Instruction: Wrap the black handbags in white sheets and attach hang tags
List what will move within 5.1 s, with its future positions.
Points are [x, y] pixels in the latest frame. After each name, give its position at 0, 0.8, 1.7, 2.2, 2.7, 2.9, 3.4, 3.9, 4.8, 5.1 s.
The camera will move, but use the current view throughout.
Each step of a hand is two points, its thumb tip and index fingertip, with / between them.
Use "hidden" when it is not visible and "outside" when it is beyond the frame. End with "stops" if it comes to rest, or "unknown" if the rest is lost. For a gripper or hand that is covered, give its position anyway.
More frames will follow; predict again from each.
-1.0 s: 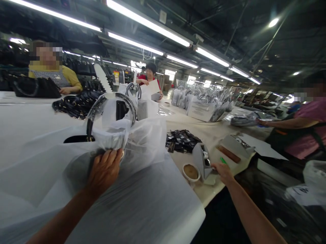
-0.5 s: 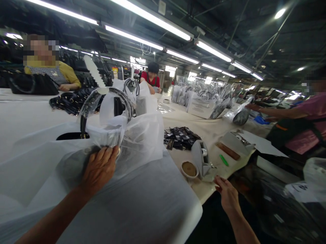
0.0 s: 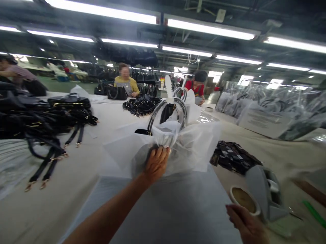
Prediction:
black hang tag: [214, 159] [214, 159] [214, 159] [214, 159] [214, 159] [214, 159] [216, 158] [227, 165] [173, 209] [173, 213]
piece of clear tape: [233, 194] [164, 147] [164, 148] [166, 150] hidden hidden hidden hidden hidden hidden
left hand: [164, 158]/[169, 149] [164, 159]/[167, 152] [163, 159]/[167, 151] [162, 154]/[167, 150] [185, 109]/[177, 99] [185, 121]/[179, 105] [178, 194]/[180, 187] unknown

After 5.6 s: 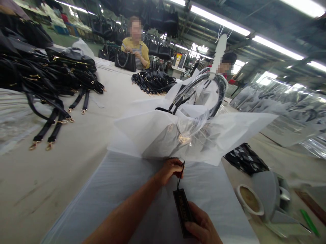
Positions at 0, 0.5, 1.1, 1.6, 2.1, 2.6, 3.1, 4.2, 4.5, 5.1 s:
black handbag wrapped in white sheet: [183, 138] [183, 138] [183, 138] [183, 135] [182, 133] [180, 129] [178, 129] [178, 132] [179, 135] [179, 135]
black hang tag: [184, 211] [193, 207] [191, 210] [192, 204] [194, 196] [188, 153] [186, 142] [196, 154] [200, 148] [190, 156]
left hand: [183, 170]/[183, 169] [187, 169]/[185, 169] [191, 176]/[189, 175] [193, 146]/[195, 142] [175, 136]/[172, 127] [169, 112]/[174, 114] [170, 113]/[177, 112] [162, 117]/[167, 120] [173, 124]/[175, 126] [170, 131]/[170, 133]
right hand: [188, 226]/[178, 203] [196, 201]/[197, 186] [187, 182]/[180, 188] [199, 182]/[190, 184] [194, 150]/[187, 155] [181, 118]/[181, 125] [175, 114]/[179, 121] [174, 133]/[178, 136] [180, 124]/[181, 123] [173, 131]/[172, 127]

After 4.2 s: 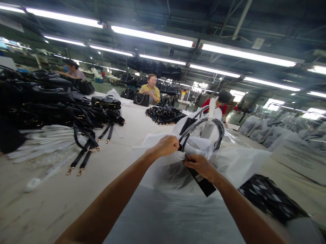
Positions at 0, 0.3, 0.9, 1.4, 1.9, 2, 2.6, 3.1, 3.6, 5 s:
black hang tag: [204, 183] [205, 178] [197, 184] [187, 178] [187, 159] [185, 158] [185, 155] [186, 155] [188, 156] [186, 160]
left hand: [174, 149]/[178, 152] [184, 156]/[185, 157] [181, 162]/[182, 164] [179, 167]/[176, 168] [183, 175]/[179, 173] [183, 175]/[179, 173] [172, 162]/[176, 160] [177, 162]/[178, 158] [180, 165]/[178, 157] [177, 164]/[178, 157]
right hand: [185, 163]/[188, 167] [190, 156]/[190, 155] [184, 162]/[182, 158] [186, 181]/[182, 175] [186, 160]/[188, 159] [185, 157]/[187, 158] [182, 156]/[183, 161] [182, 156]/[183, 160] [183, 157]/[183, 158] [188, 160]/[186, 158]

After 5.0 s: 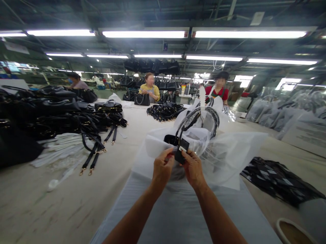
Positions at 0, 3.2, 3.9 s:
black handbag wrapped in white sheet: [186, 157] [179, 149] [163, 150]
black hang tag: [181, 151] [180, 164] [180, 155]
left hand: [173, 156]/[174, 149] [177, 93]/[174, 95] [169, 115]/[159, 113]

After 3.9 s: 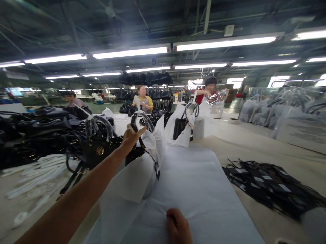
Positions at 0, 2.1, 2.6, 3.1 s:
black handbag wrapped in white sheet: [140, 166] hidden [154, 127] [154, 127]
black hang tag: [157, 171] hidden [161, 130] hidden
black handbag with gold emblem: [99, 150] [99, 150] [99, 150] [103, 143]

